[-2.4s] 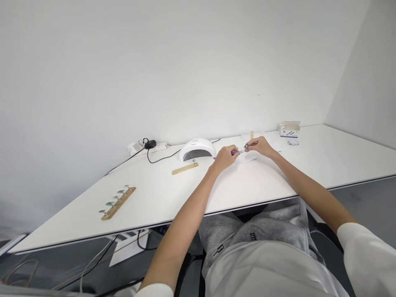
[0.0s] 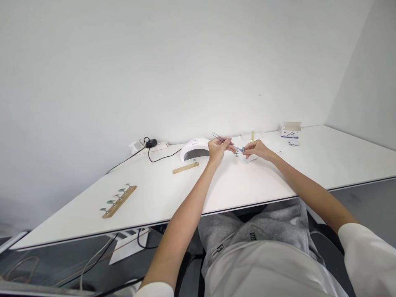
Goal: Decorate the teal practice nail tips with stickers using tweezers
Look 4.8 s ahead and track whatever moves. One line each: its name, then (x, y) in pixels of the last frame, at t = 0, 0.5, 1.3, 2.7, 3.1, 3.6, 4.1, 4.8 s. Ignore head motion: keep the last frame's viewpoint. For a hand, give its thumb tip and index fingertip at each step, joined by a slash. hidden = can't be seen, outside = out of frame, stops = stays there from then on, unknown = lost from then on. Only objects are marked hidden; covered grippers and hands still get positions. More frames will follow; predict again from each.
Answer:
teal nail tip on a small stand: (244, 150) (245, 149) (243, 150) (244, 150) (243, 150) (241, 157) (235, 173) (237, 174)
right hand: (242, 154)/(243, 152) (243, 152)/(244, 151) (243, 153)/(244, 152) (243, 154)/(244, 153) (243, 154)/(244, 152) (242, 161)/(240, 159) (238, 177)/(236, 173) (240, 181)/(237, 176)

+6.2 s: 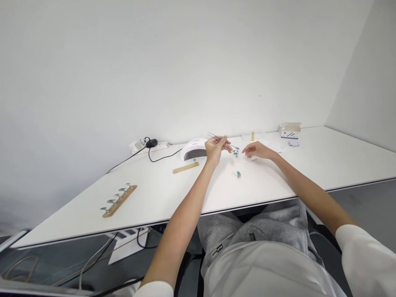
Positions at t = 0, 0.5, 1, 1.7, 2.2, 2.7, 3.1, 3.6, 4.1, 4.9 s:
purple tweezers: (223, 142) (228, 146) (232, 151) (225, 147) (226, 147) (226, 150) (226, 151) (227, 150) (228, 149) (224, 151)
white sticker sheet: hidden hidden hidden (266, 151) (257, 136) (277, 140) (278, 145) stops
white sticker sheet with small purple designs: hidden hidden hidden hidden hidden (266, 151) (266, 151) (266, 151) (266, 151) (236, 143)
left hand: (228, 134)/(225, 140) (235, 142)/(231, 147) (237, 149)/(234, 153) (227, 148)/(228, 148) (228, 147)/(230, 149) (225, 153)/(228, 153) (225, 153)/(228, 153) (226, 152)/(228, 153) (226, 152)/(229, 153) (233, 140)/(229, 148)
right hand: (247, 156)/(243, 155) (246, 158)/(243, 156) (250, 157)/(245, 153) (248, 163)/(251, 151) (259, 138)/(259, 134) (282, 141)/(284, 138) (275, 142)/(277, 138) (261, 152)/(264, 146) (261, 147)/(262, 152) (238, 151)/(232, 148)

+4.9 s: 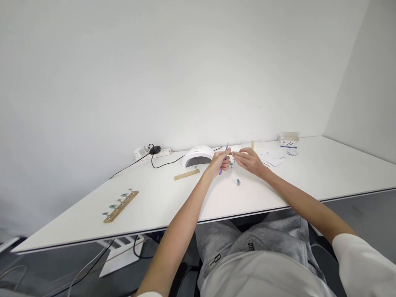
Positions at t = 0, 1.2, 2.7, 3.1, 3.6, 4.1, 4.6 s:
purple tweezers: (224, 159) hidden (233, 161) stops
white sticker sheet with small purple designs: (235, 152) (238, 158) stops
right hand: (237, 159)/(232, 157) (241, 157)/(241, 156) (240, 157)/(242, 160) stops

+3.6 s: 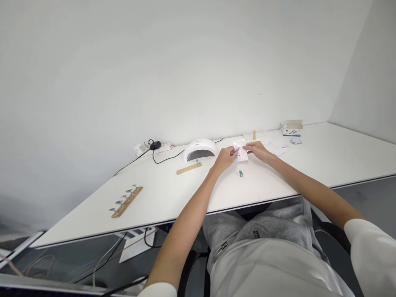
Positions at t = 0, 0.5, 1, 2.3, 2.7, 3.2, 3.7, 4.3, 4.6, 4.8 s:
white sticker sheet with small purple designs: (241, 150) (241, 150) (241, 151) (241, 150) (240, 147) (240, 147) (240, 147) (268, 151) stops
right hand: (243, 148)/(243, 151) (242, 148)/(245, 151) (242, 148)/(245, 151) (242, 147)/(245, 151) (241, 144)/(249, 150) (242, 143)/(248, 149) (244, 144)/(249, 148) (265, 146)/(265, 142) (252, 161)/(248, 157) (249, 175)/(242, 171)

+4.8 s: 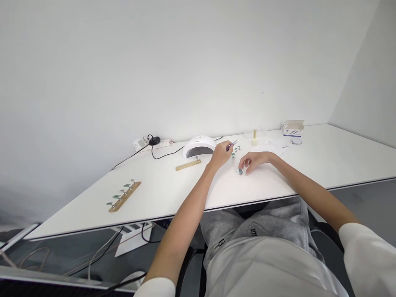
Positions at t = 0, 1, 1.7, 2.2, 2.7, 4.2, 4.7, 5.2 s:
teal nail tip on a small stand: (241, 172) (240, 160) (245, 143) stops
right hand: (248, 174)/(241, 170) (241, 164)/(240, 163) (246, 146)/(247, 145) stops

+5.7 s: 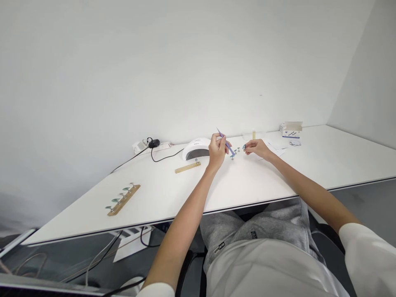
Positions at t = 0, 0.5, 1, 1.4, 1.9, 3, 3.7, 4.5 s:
purple tweezers: (226, 143) (231, 144) (232, 144) (230, 143) (232, 144) (234, 145) (230, 143) (233, 144)
left hand: (226, 136)/(225, 137) (230, 140)/(228, 140) (232, 141)/(230, 142) stops

